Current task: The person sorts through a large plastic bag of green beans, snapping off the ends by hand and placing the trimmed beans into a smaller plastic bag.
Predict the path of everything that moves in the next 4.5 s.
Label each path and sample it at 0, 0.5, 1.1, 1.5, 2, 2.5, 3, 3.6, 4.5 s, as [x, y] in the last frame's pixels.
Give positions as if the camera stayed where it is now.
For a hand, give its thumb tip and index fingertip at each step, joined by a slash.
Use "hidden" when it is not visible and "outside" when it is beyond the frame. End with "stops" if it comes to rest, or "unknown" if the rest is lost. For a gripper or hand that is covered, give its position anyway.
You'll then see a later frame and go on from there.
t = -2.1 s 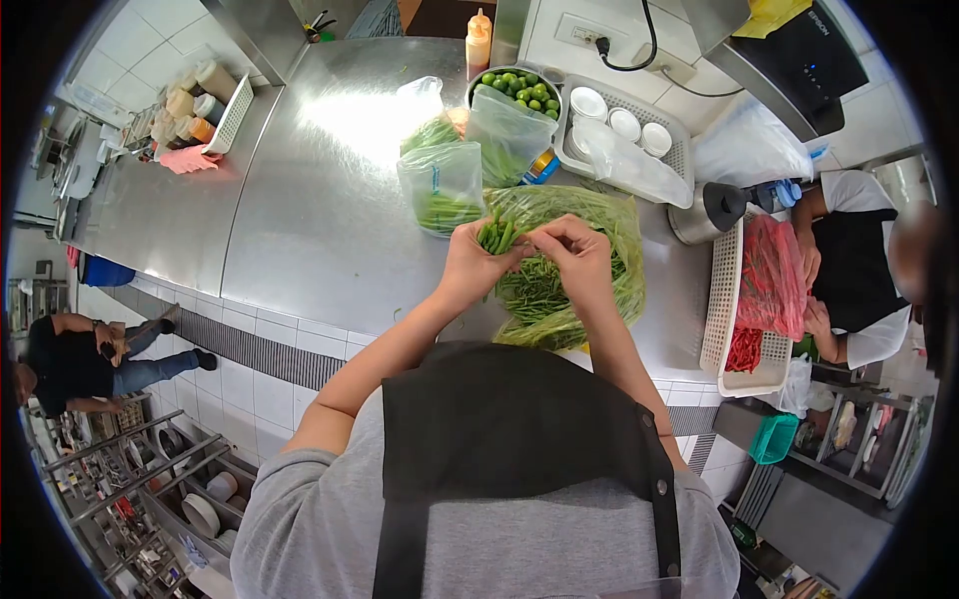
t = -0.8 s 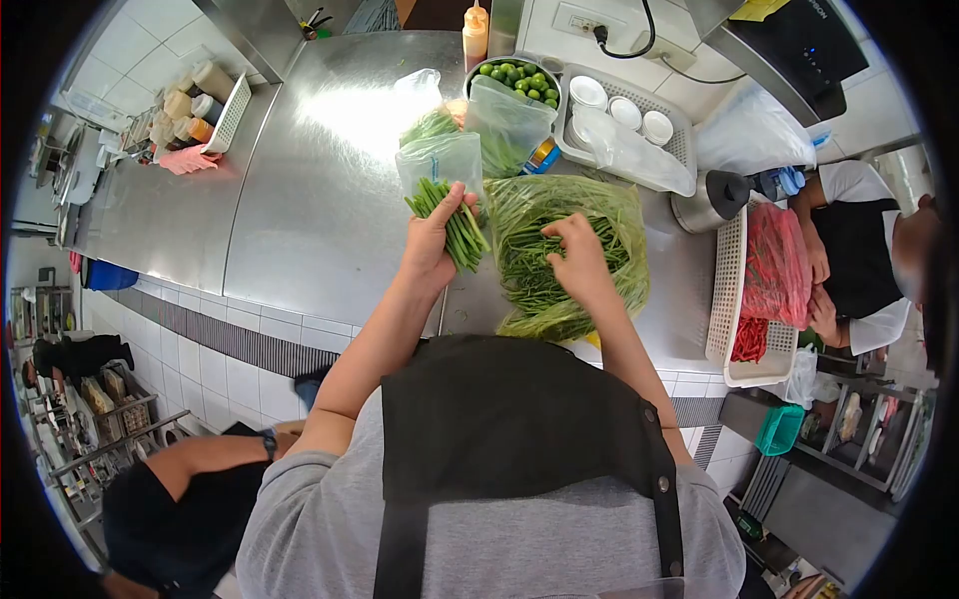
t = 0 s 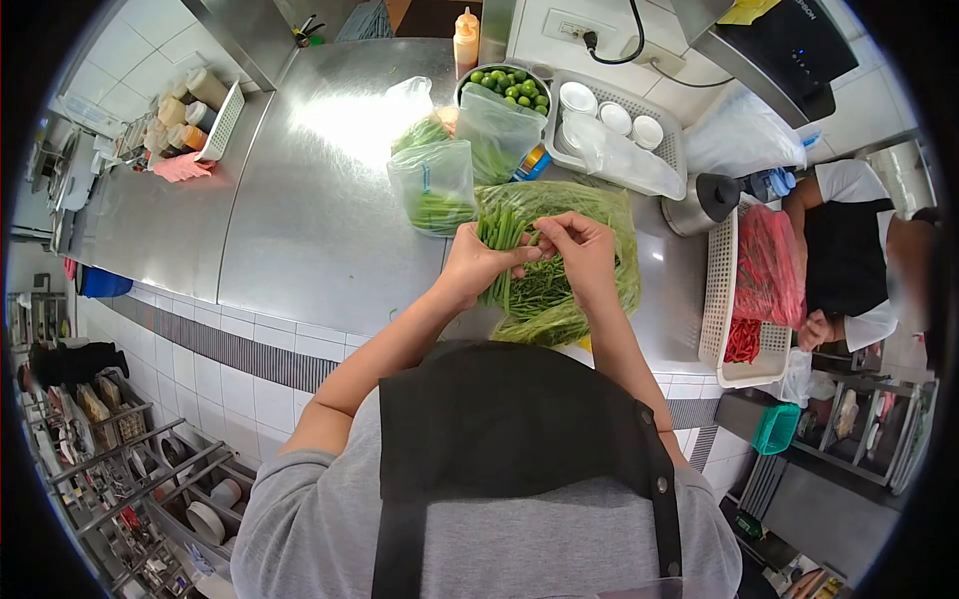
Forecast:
bunch of green beans: [501, 240] [466, 241] [451, 241] [452, 244] [483, 246] [504, 252] [482, 250] [461, 239] [474, 260]
left hand: [535, 251]/[529, 238] [496, 222]/[495, 222] [468, 212]/[468, 214] [472, 217]/[465, 226] [519, 254]/[516, 246] [537, 260]/[531, 253] [515, 239]/[508, 236] [486, 211]/[477, 208] [502, 239]/[491, 234]
right hand: [539, 225]/[537, 228] [535, 247]/[544, 255] [549, 235]/[552, 245] [517, 244]/[512, 238] [541, 238]/[550, 233] [547, 232]/[554, 232] [553, 239]/[558, 237] [508, 265]/[511, 265] [558, 241]/[562, 237]

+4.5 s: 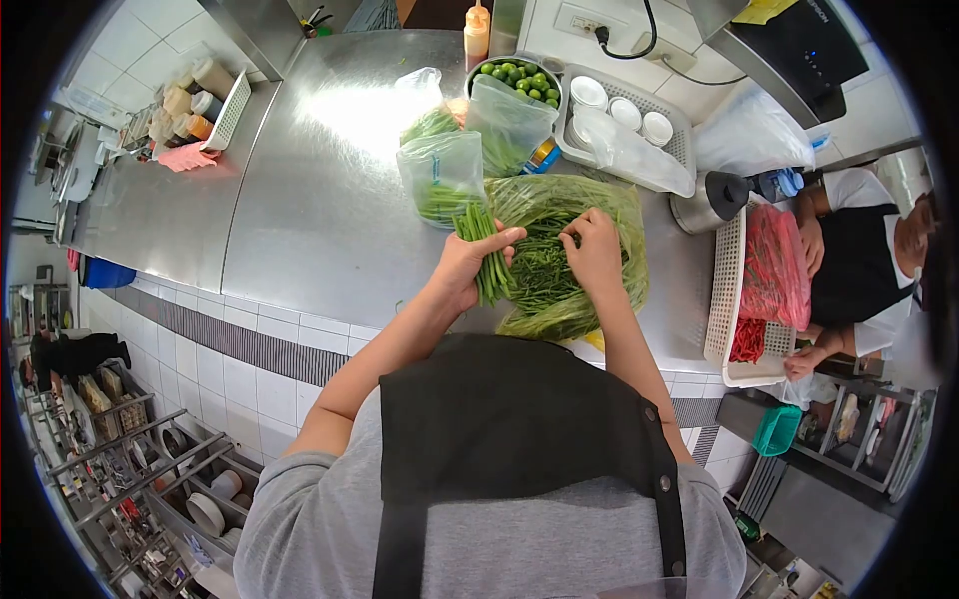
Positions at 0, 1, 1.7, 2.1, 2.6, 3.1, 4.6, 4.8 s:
bunch of green beans: [484, 252] [483, 235] [474, 248] [482, 250] [528, 230] [504, 242] [490, 250] [509, 231]
left hand: [512, 231]/[501, 226] [507, 211]/[500, 206] [491, 223]/[489, 216] [501, 226]/[500, 221] [555, 251]/[550, 235] [539, 230]/[533, 222] [522, 243]/[516, 235] [542, 246]/[539, 233]
right hand: [568, 234]/[572, 231] [541, 247]/[547, 255] [542, 279]/[553, 289] [589, 233]/[594, 232] [577, 242]/[574, 235] [598, 215]/[601, 211] [577, 222]/[578, 219] [588, 228]/[589, 224]

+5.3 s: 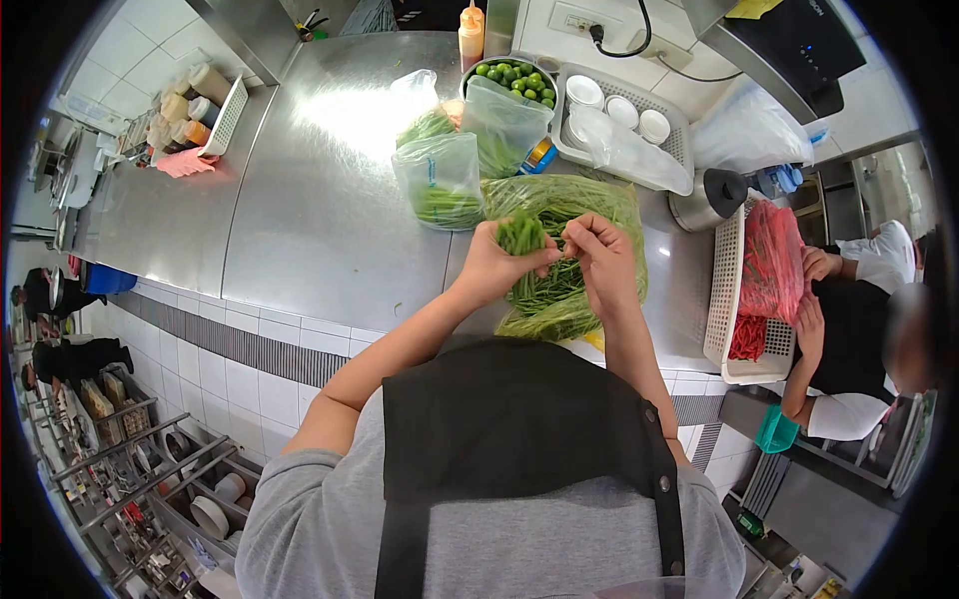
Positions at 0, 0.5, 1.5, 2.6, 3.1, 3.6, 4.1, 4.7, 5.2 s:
bunch of green beans: [520, 237] [460, 230] [465, 259] [480, 234] [475, 236] [487, 242] [465, 231] [457, 230] [493, 293]
single green bean: [556, 243] [508, 233] hidden hidden hidden hidden hidden hidden hidden
left hand: [557, 255]/[549, 247] [470, 196]/[476, 201] [483, 234]/[482, 234] [518, 235]/[501, 221] [512, 236]/[497, 223] [526, 255]/[514, 246] [502, 220]/[489, 217] [490, 214]/[475, 210] [523, 313]/[518, 287]
right hand: [571, 220]/[567, 239] [528, 259]/[534, 246] [549, 237]/[547, 232] [536, 256]/[539, 256] [560, 266]/[563, 250] [527, 246]/[532, 241] [533, 251]/[537, 260] [515, 269]/[521, 268] [574, 227]/[575, 226]

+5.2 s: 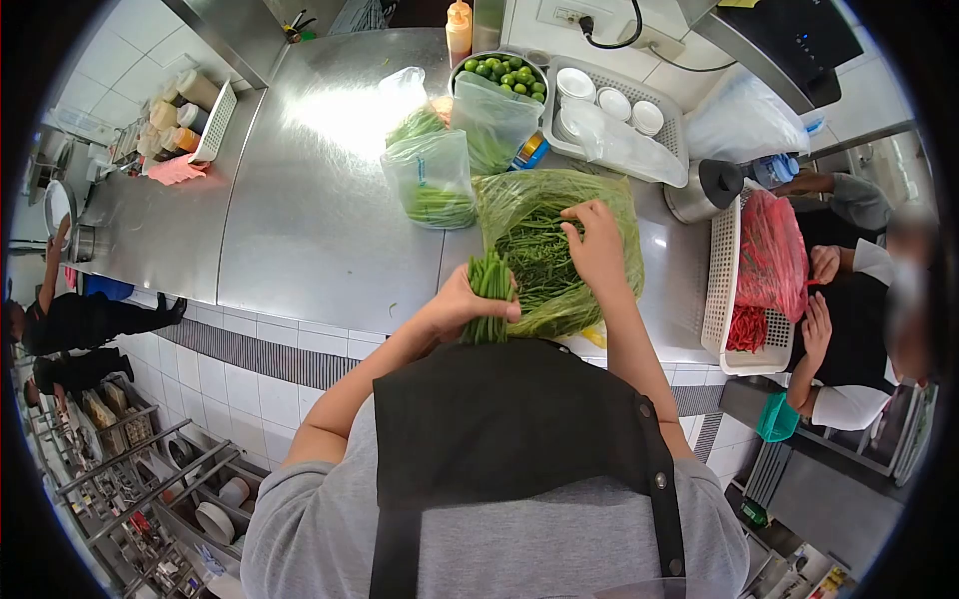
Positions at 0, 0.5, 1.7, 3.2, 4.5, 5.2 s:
bunch of green beans: [487, 292] [490, 290] [486, 248] [471, 248] [463, 245] [483, 285]
left hand: [518, 311]/[512, 285] [526, 308]/[514, 301] [522, 244]/[516, 239] [509, 243]/[501, 238] [488, 220]/[484, 220] [515, 284]/[508, 283]
right hand: [567, 222]/[569, 221] [542, 235]/[541, 230] [549, 210]/[564, 225] [545, 208]/[548, 202] [504, 264]/[507, 261] [564, 230]/[558, 226]

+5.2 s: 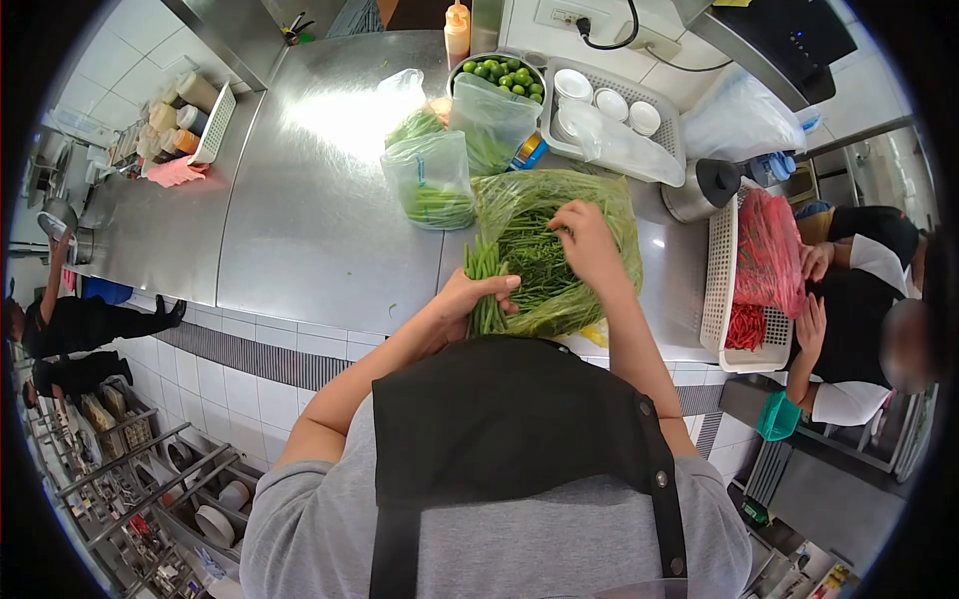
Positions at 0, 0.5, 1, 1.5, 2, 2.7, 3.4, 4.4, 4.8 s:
bunch of green beans: [482, 285] [467, 267] [485, 226] [495, 240] [467, 227] [452, 227] [461, 237] [481, 226] [493, 229]
left hand: [515, 283]/[508, 282] [496, 251]/[493, 251] [527, 230]/[522, 223] [531, 250]/[526, 240] [503, 218]/[494, 210] [471, 207]/[469, 202] [489, 219]/[485, 219] [525, 233]/[515, 227] [526, 249]/[516, 241]
right hand: [563, 230]/[557, 226] [538, 242]/[539, 236] [529, 246]/[538, 240] [537, 228]/[539, 227] [542, 239]/[540, 234] [537, 256]/[542, 257] [573, 208]/[571, 205] [531, 246]/[550, 226] [529, 237]/[536, 235]

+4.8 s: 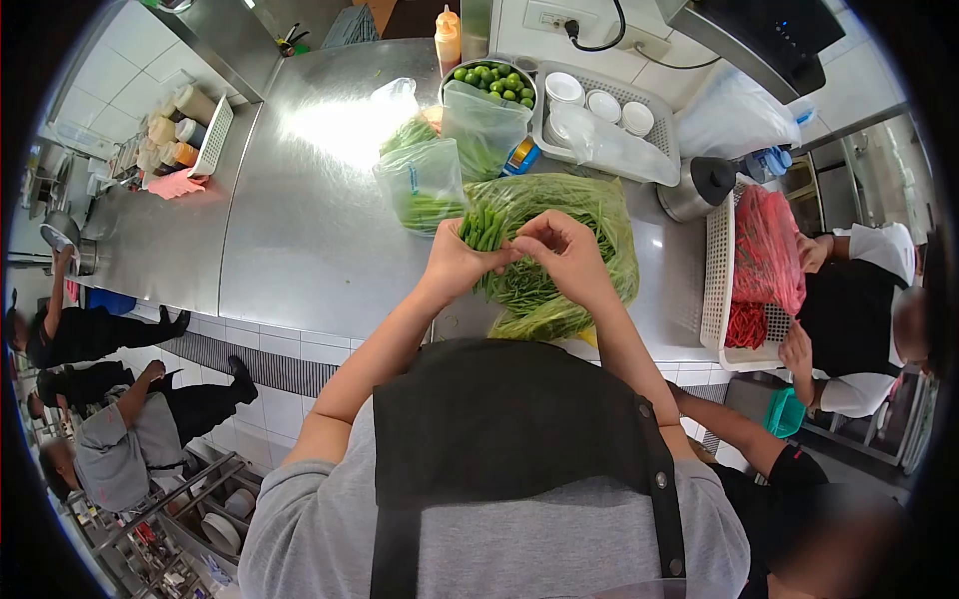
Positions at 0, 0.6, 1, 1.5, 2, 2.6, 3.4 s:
bunch of green beans: [484, 235] [504, 245] [443, 226] [447, 232] [470, 275] [485, 240] [467, 229]
single green bean: [509, 244] [492, 226] [479, 214] [488, 244] hidden hidden hidden
left hand: [518, 254]/[507, 246] [517, 266]/[509, 257] [475, 209]/[463, 205] [473, 212]/[463, 210] [498, 279]/[490, 265] [524, 245]/[520, 237] [500, 216]/[489, 207]
right hand: [520, 242]/[527, 240] [540, 240]/[540, 248] [517, 248]/[510, 238] [502, 272]/[505, 267] [564, 240]/[560, 231] [553, 213]/[551, 215] [536, 259]/[534, 239]

